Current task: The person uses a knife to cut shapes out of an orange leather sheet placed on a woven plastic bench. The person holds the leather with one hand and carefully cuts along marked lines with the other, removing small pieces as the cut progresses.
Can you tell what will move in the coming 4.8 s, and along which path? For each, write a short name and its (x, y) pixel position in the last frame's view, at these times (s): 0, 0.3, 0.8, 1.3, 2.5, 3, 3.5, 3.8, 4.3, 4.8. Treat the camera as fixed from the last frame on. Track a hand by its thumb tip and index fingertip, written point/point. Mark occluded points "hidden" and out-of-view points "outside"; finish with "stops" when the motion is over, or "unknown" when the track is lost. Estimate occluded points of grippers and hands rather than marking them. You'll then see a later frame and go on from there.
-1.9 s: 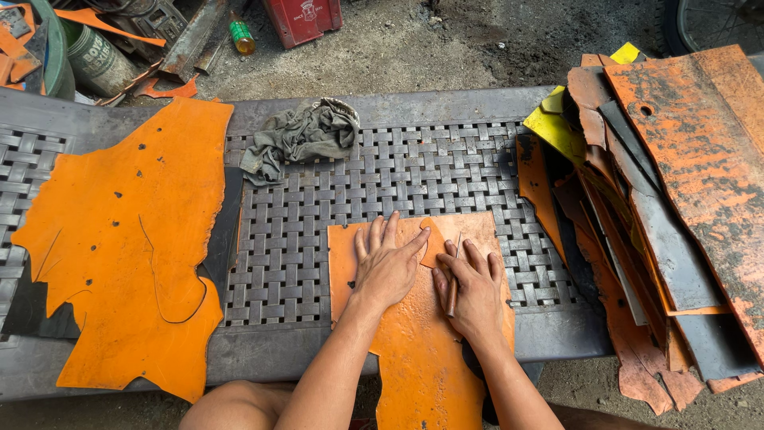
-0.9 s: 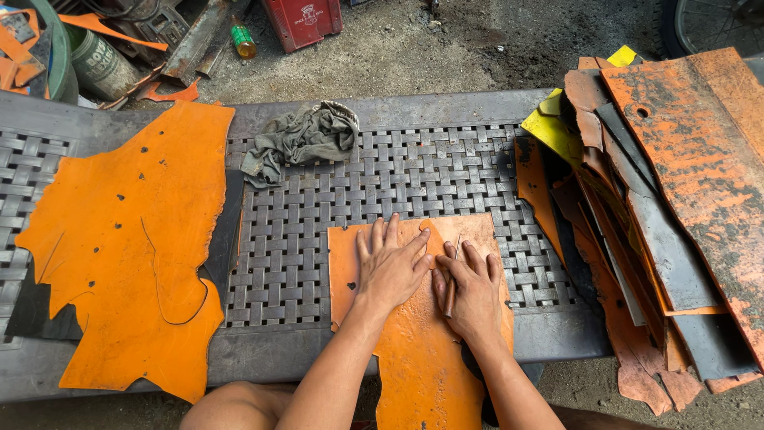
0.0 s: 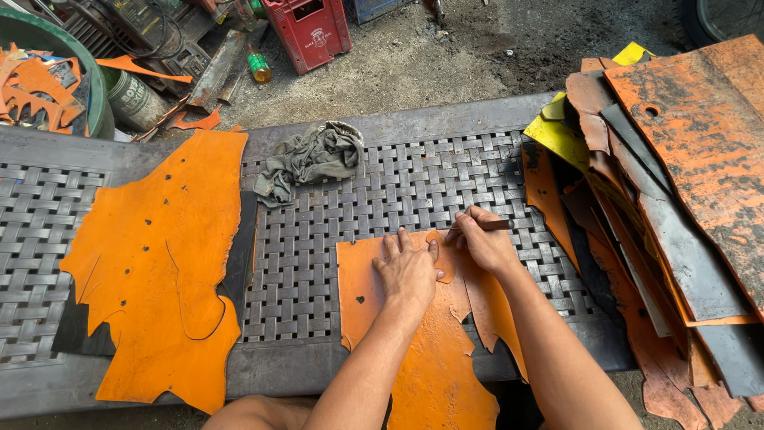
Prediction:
wooden-handled knife tool: (483, 227) (486, 227) (479, 298) (485, 325) (482, 225) (403, 227) (400, 224) (382, 246) (404, 201) (424, 192)
small orange template piece: (441, 256) (442, 256) (442, 256) (447, 260) (430, 262) (429, 272) (428, 274) (422, 275) (428, 261) (426, 262)
left hand: (441, 277)/(439, 247) (440, 276)/(439, 248) (441, 274)/(437, 246) (438, 277)/(428, 256) (462, 254)/(452, 269) (463, 249)/(456, 245) (463, 250)/(455, 242) (462, 251)/(452, 239) (458, 252)/(447, 237) (455, 251)/(443, 232)
right hand: (459, 214)/(455, 230) (455, 216)/(454, 233) (458, 272)/(467, 283) (462, 298)/(458, 311) (443, 200)/(459, 210) (389, 258)/(405, 258) (393, 255)/(398, 250) (374, 247)/(383, 245) (383, 214)/(402, 222) (414, 210)/(426, 210)

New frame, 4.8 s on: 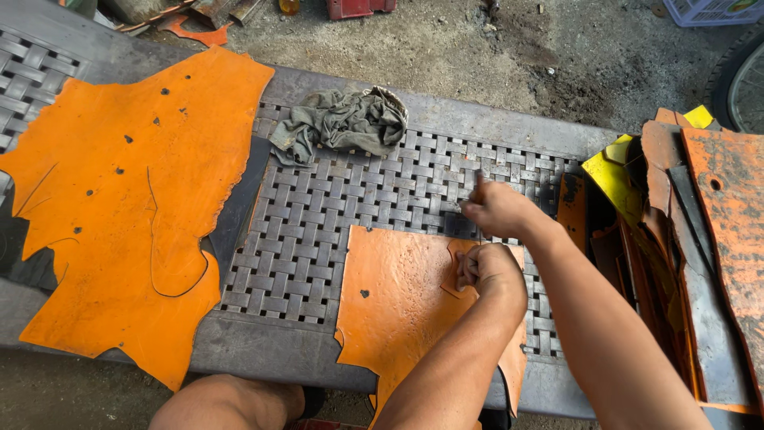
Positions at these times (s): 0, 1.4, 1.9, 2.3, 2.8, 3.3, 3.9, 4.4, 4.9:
wooden-handled knife tool: (479, 192) (544, 353) (541, 351) (539, 348) (542, 336) (517, 312) stops
small orange template piece: (455, 265) (438, 320) (439, 321) (443, 316) (477, 284) (493, 265) stops
left hand: (491, 263)/(482, 240) (417, 339)/(428, 320) (432, 349)/(435, 314) (438, 344)/(440, 311) (473, 309)/(473, 278) (491, 289)/(490, 261) (489, 288)/(483, 252) (466, 280)/(481, 252) (466, 280)/(480, 253)
right hand: (463, 208)/(472, 212) (536, 332)/(539, 324) (534, 330)/(537, 322) (531, 326)/(533, 319) (536, 308)/(536, 291) (497, 302)/(503, 278) stops

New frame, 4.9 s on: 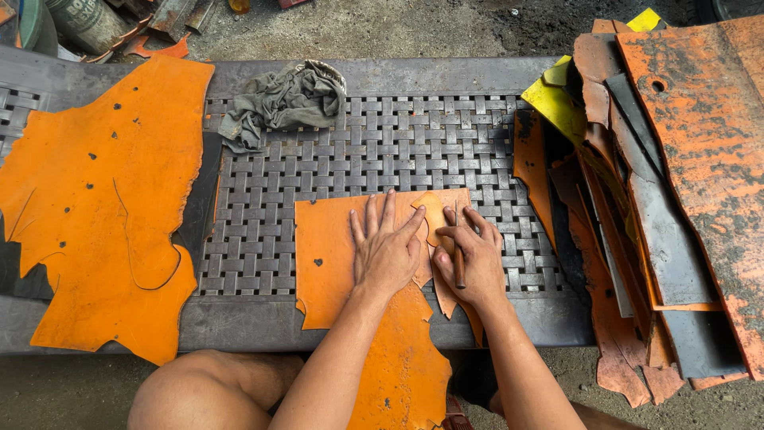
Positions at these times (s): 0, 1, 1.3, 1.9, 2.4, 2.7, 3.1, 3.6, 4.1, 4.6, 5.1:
wooden-handled knife tool: (458, 258) (459, 260) (459, 260) (459, 260) (459, 260) (462, 261) (481, 163) (475, 158) (484, 235) (466, 310) (444, 302)
left hand: (412, 237)/(423, 208) (411, 238)/(422, 208) (411, 237)/(423, 209) (412, 238)/(422, 210) (413, 236)/(423, 208) (434, 238)/(423, 208) (438, 237)/(425, 207) (438, 236)/(427, 207) (436, 233)/(425, 213) (436, 212)/(437, 219) (443, 214)/(443, 218)
right hand: (437, 249)/(440, 232) (430, 250)/(440, 235) (428, 253)/(441, 235) (427, 253)/(440, 235) (428, 252)/(441, 234) (435, 250)/(445, 237) (456, 151)/(449, 174) (451, 147)/(449, 173) (459, 210)/(464, 229) (451, 282)/(448, 268) (427, 276)/(431, 264)

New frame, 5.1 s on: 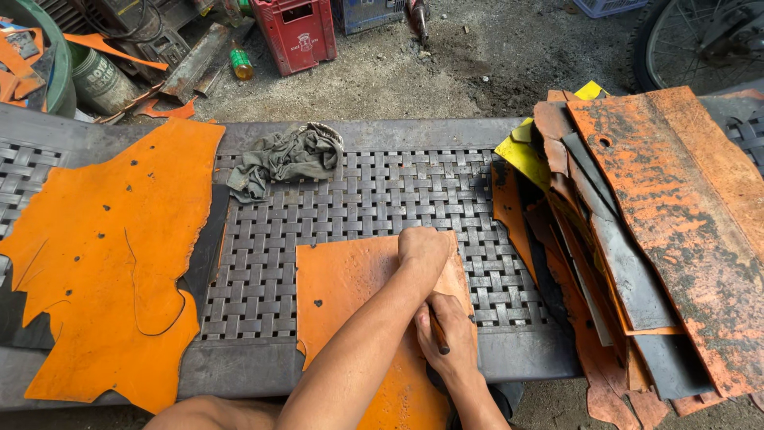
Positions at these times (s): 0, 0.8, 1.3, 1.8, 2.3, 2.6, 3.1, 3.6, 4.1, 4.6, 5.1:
wooden-handled knife tool: (437, 331) (451, 333) (443, 330) (443, 331) (554, 306) (478, 198) (398, 228) (401, 228) (381, 234) (418, 197) (428, 205)
small orange template piece: hidden hidden hidden hidden (412, 249) (417, 254) (419, 269) (419, 268) (421, 274) (417, 261) (416, 260)
left hand: (432, 250)/(433, 253) (433, 252)/(434, 254) (428, 260)/(429, 257) (430, 266)/(432, 261) (430, 272)/(431, 266) (435, 273)/(436, 269) (435, 271)/(435, 270) (439, 272)/(440, 275) (442, 268)/(441, 274) (432, 266)/(431, 274) (436, 279)/(430, 278)
right hand: (421, 306)/(424, 295) (434, 311)/(430, 302) (426, 304)/(428, 297) (424, 309)/(426, 296) (534, 257)/(523, 254) (439, 187)/(445, 199) (388, 248)/(398, 247) (391, 250)/(404, 250) (365, 244)/(377, 238) (397, 206)/(408, 217) (402, 208)/(407, 222)

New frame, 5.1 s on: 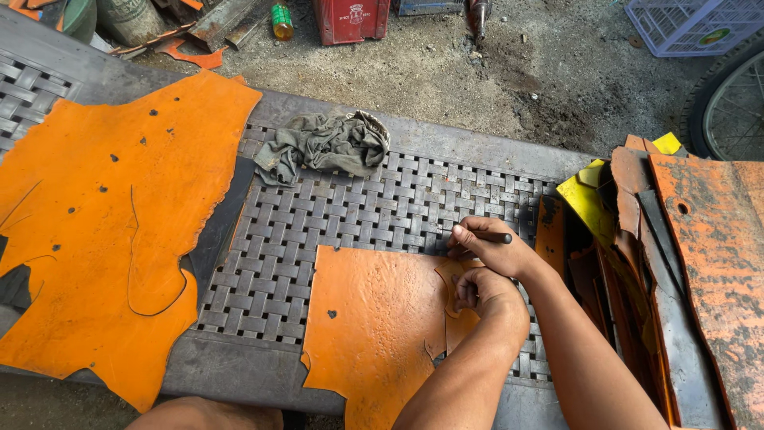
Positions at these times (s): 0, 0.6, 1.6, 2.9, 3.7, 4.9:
wooden-handled knife tool: (483, 235) (484, 227) (490, 240) (490, 284) (494, 282) (445, 250)
small orange template piece: (449, 287) (449, 288) (445, 285) (453, 283) (444, 269) (444, 297)
left hand: (467, 312)/(462, 310) (467, 313)/(464, 309) (458, 294)/(457, 296) (454, 306)/(428, 304) (445, 298)/(443, 292) (459, 295)/(455, 298)
right hand: (455, 233)/(453, 247) (455, 220)/(451, 239) (460, 228)/(455, 243) (457, 271)/(467, 266) (467, 269)/(470, 264) (422, 275)/(440, 279)

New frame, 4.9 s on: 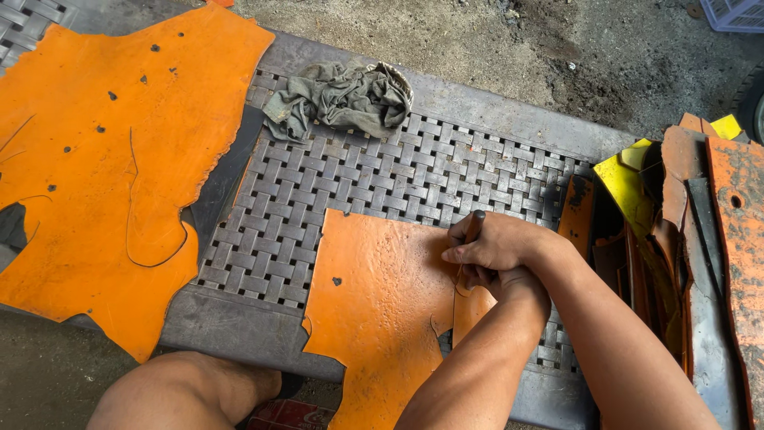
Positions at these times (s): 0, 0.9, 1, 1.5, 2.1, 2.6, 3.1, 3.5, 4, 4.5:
wooden-handled knife tool: (472, 233) (477, 196) (482, 189) (475, 194) (613, 360) (530, 380) (567, 388) (551, 363) (539, 328) (536, 325)
small orange template piece: (462, 281) (455, 260) (457, 259) (456, 260) (433, 273) (399, 342) (453, 328) (483, 297) (521, 268) (522, 267)
left hand: (478, 280)/(473, 282) (474, 274)/(470, 280) (472, 274)/(468, 279) (471, 273)/(466, 274) (442, 327)/(433, 323) (388, 362)/(385, 308) (432, 340)/(433, 316) (478, 317)/(477, 276) (524, 287)/(520, 255) (502, 271)/(517, 251)
right hand: (444, 259)/(464, 263) (439, 201)/(453, 219) (448, 193)/(460, 215) (445, 203)/(452, 212) (580, 318)/(579, 310) (524, 356)/(529, 350) (572, 354)/(571, 342) (539, 335)/(551, 320) (521, 306)/(538, 290) (523, 303)/(533, 290)

